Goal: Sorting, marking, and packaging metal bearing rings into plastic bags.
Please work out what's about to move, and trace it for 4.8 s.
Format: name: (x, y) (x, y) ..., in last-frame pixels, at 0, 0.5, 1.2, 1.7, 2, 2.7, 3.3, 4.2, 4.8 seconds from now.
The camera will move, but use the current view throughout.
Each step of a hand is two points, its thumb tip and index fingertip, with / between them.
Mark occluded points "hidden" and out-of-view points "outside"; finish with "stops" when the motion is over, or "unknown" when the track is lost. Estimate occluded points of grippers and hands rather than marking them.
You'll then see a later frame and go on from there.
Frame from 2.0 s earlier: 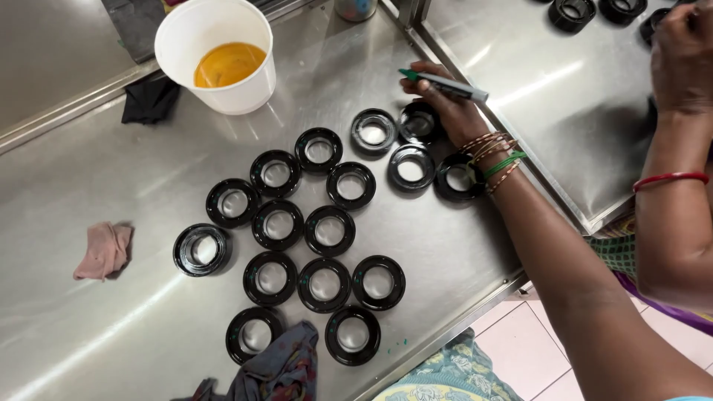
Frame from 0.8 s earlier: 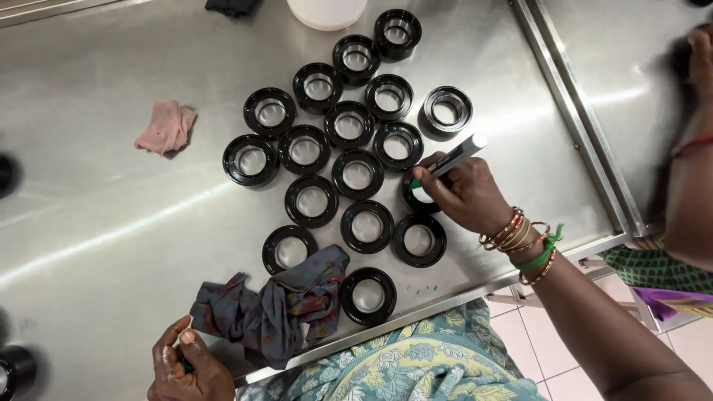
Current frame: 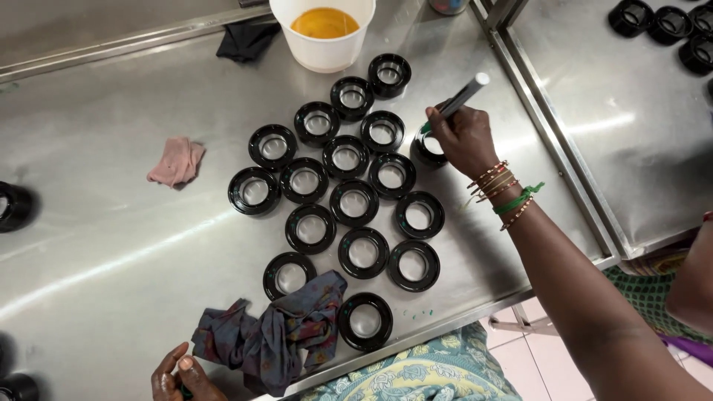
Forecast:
green-capped marker pen: (457, 102) (320, 240) (175, 272) (230, 82) (226, 93) stops
small pink cloth: (176, 162) (176, 162) (176, 162) (176, 162) (186, 180) (317, 22) outside (260, 297) (349, 184)
dark patterned rag: (273, 331) (273, 331) (273, 331) (289, 346) (257, 357) (259, 376) (260, 398) stops
black bearing ring: (290, 277) (290, 277) (290, 277) (290, 277) (290, 277) (290, 277) (257, 301) (222, 315) outside
left hand: (179, 353)/(183, 356) (166, 350)/(235, 285) (120, 349)/(187, 271) (269, 357)/(253, 330) (18, 371)/(25, 334) (220, 353)/(194, 321) (295, 324)/(252, 278) (249, 289)/(211, 262) (225, 233)/(179, 191)
right hand: (427, 114)/(432, 130) (302, 254)/(296, 245) (196, 263)/(223, 276) (223, 97)/(258, 90) (183, 176)/(200, 154) (324, 42)/outside (331, 3)/(320, 7) (249, 261)/(235, 257) (361, 171)/(345, 168)

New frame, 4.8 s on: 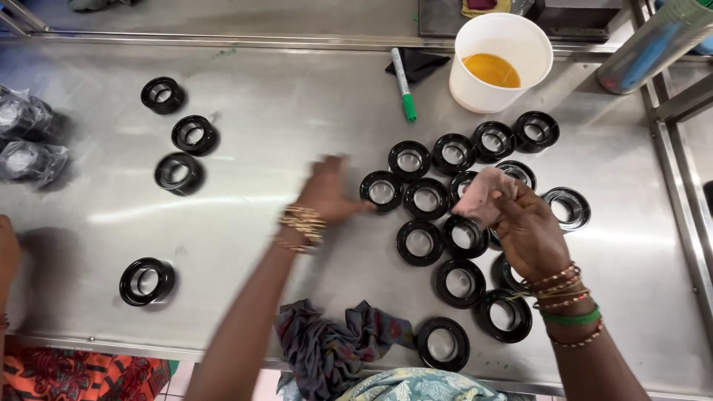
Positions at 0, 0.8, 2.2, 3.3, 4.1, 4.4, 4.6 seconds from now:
small pink cloth: (481, 196) (346, 261) (378, 267) (368, 232) (357, 269) (429, 227) (509, 239)
black bearing ring: (381, 190) (359, 247) (99, 221) stops
black bearing ring: (427, 198) (427, 198) (427, 198) (336, 277) (367, 256) (313, 214) (255, 180)
black bearing ring: (420, 242) hidden (385, 258) (180, 214) stops
left hand: (349, 199)/(328, 150) (376, 246)/(351, 223) (386, 252)/(362, 239) (358, 306)/(335, 250) (365, 252)/(345, 243) (338, 240)/(329, 183) (331, 194)/(330, 146)
right hand: (502, 188)/(484, 180) (381, 212)/(362, 211) (395, 228)/(374, 230) (382, 210)/(369, 203) (379, 222)/(360, 219) (453, 216)/(442, 199) (521, 224)/(511, 209)

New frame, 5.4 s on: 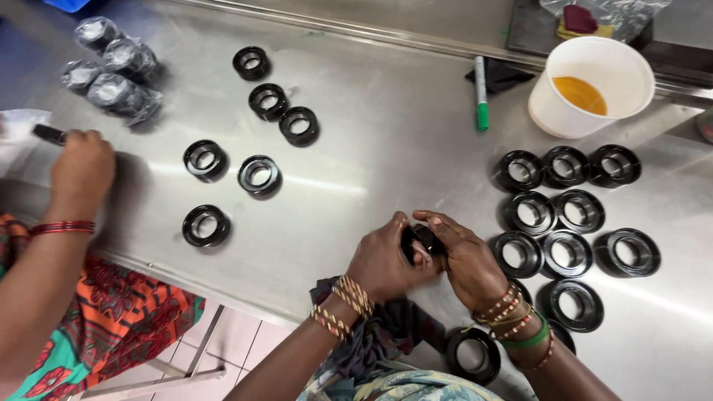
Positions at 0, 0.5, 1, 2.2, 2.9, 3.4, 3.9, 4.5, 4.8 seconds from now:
small pink cloth: (420, 253) (468, 237) (443, 234) (464, 248) (461, 213) (443, 260) (534, 188) (483, 226) (445, 253)
black bearing ring: (519, 170) (519, 170) (519, 170) (519, 170) (519, 170) (519, 170) (537, 163) (416, 229) (456, 241)
black bearing ring: (420, 245) (394, 225) (278, 211) stops
black bearing ring: (529, 213) (529, 213) (529, 213) (529, 213) (410, 217) (451, 253) (387, 181) (357, 141) (357, 141)
black bearing ring: (517, 254) (517, 254) (441, 222) (445, 240) (317, 175) stops
left hand: (425, 265)/(418, 221) (402, 255)/(395, 202) (428, 272)/(423, 206) (448, 262)/(438, 210) (429, 249)/(410, 194) (439, 252)/(442, 228) (398, 215)/(389, 164) (430, 256)/(410, 209) (440, 262)/(464, 219)
right hand: (436, 218)/(414, 215) (485, 228)/(472, 208) (457, 223)/(445, 208) (480, 224)/(462, 214) (467, 205)/(456, 188) (462, 221)/(438, 220) (551, 176)/(534, 163) (493, 212)/(474, 203) (465, 219)/(441, 210)

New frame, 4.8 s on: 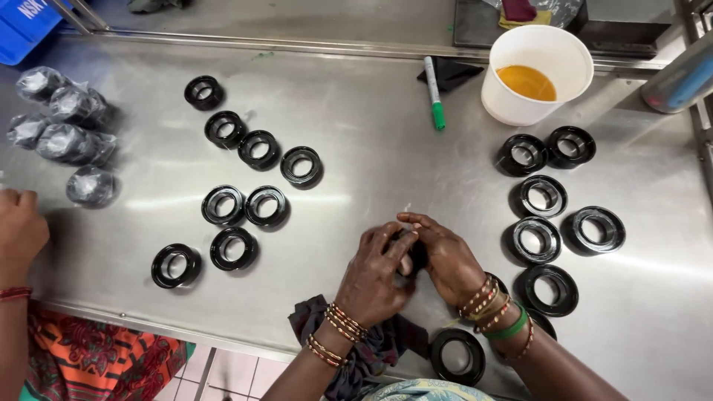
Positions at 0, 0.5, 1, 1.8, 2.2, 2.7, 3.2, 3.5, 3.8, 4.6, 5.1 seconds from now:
small pink cloth: (405, 263) (428, 238) (418, 245) (425, 264) (513, 177) (476, 171) (400, 225) (412, 213) (430, 224) (418, 270) (413, 247)
black bearing ring: (522, 154) (522, 154) (522, 154) (522, 154) (522, 154) (514, 157) (431, 203) (379, 238) (381, 232) (433, 267) (376, 261)
black bearing ring: (410, 252) (380, 252) (275, 247) (275, 247) (275, 247) (223, 235) (196, 208) stops
black bearing ring: (258, 149) (258, 149) (258, 149) (258, 149) (258, 149) (238, 149) (214, 138) stops
black bearing ring: (301, 166) (301, 166) (301, 166) (301, 166) (301, 166) (277, 150) (266, 137) stops
black bearing ring: (539, 197) (539, 197) (418, 239) (439, 258) (356, 219) (286, 187) (235, 166) stops
black bearing ring: (223, 205) (223, 205) (223, 205) (223, 205) (223, 205) (204, 210) (161, 187) stops
left hand: (401, 274)/(416, 228) (402, 270)/(380, 217) (422, 268)/(397, 204) (429, 256)/(405, 224) (372, 245)/(347, 190) (305, 204)/(283, 163) (348, 216)/(317, 176) (399, 276)/(373, 212) (399, 259)/(374, 209) (438, 287)/(420, 232) (401, 262)/(375, 222)
right hand: (419, 227)/(397, 220) (447, 221)/(434, 206) (441, 222)/(423, 207) (440, 228)/(424, 222) (527, 167)/(515, 149) (489, 151)/(476, 145) (415, 206)/(404, 194) (420, 205)/(410, 199) (440, 218)/(427, 205) (437, 230)/(410, 234) (423, 236)/(410, 222)

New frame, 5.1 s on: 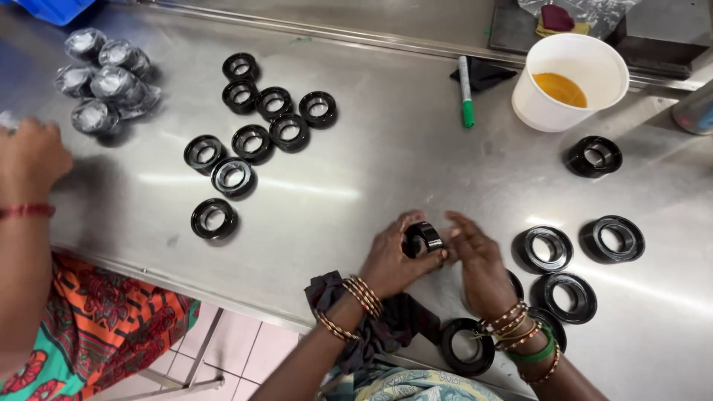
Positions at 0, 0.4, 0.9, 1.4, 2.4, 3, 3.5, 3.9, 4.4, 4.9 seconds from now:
small pink cloth: (450, 242) (448, 240) (445, 239) (444, 260) (547, 239) (469, 257) (454, 273) (566, 213) (456, 252) (482, 265)
black bearing ring: (595, 156) (595, 156) (595, 156) (595, 156) (595, 156) (595, 156) (595, 156) (595, 156) (457, 246) (471, 270)
black bearing ring: (422, 241) (281, 218) (265, 228) stops
black bearing ring: (546, 248) (481, 244) (399, 238) (430, 264) (349, 185) stops
black bearing ring: (614, 238) hidden hidden hidden (628, 237) (456, 260) (484, 274) (388, 227) (356, 204) (356, 204)
left hand: (440, 251)/(417, 212) (337, 231)/(314, 196) (412, 264)/(399, 211) (445, 287)/(446, 236) (352, 238)/(337, 196) (439, 281)/(437, 231) (456, 267)/(437, 237) (386, 250)/(379, 198) (456, 269)/(436, 209) (442, 278)/(460, 250)

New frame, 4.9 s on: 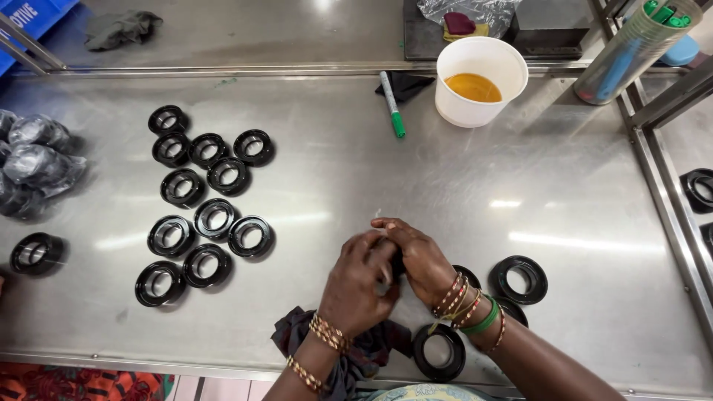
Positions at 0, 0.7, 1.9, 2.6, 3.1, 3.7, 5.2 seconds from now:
small pink cloth: (418, 255) (456, 264) (432, 239) hidden hidden (420, 261) (479, 312)
black bearing ring: (392, 263) (338, 216) (240, 192) stops
black bearing ring: (459, 285) (459, 285) (423, 221) (412, 247) (413, 236) (278, 209) (278, 209)
black bearing ring: (519, 280) (519, 280) (519, 280) (519, 280) (519, 280) (423, 248) (290, 195)
left hand: (384, 277)/(393, 246) (349, 238)/(325, 199) (412, 249)/(409, 204) (409, 253)/(404, 218) (406, 235)/(400, 217) (395, 258)/(385, 207) (301, 210)/(286, 172)
right hand: (392, 229)/(372, 228) (462, 237)/(444, 224) (438, 211)/(427, 194) (421, 221)/(400, 220) (425, 230)/(416, 207) (437, 245)/(420, 238) (476, 290)/(459, 288)

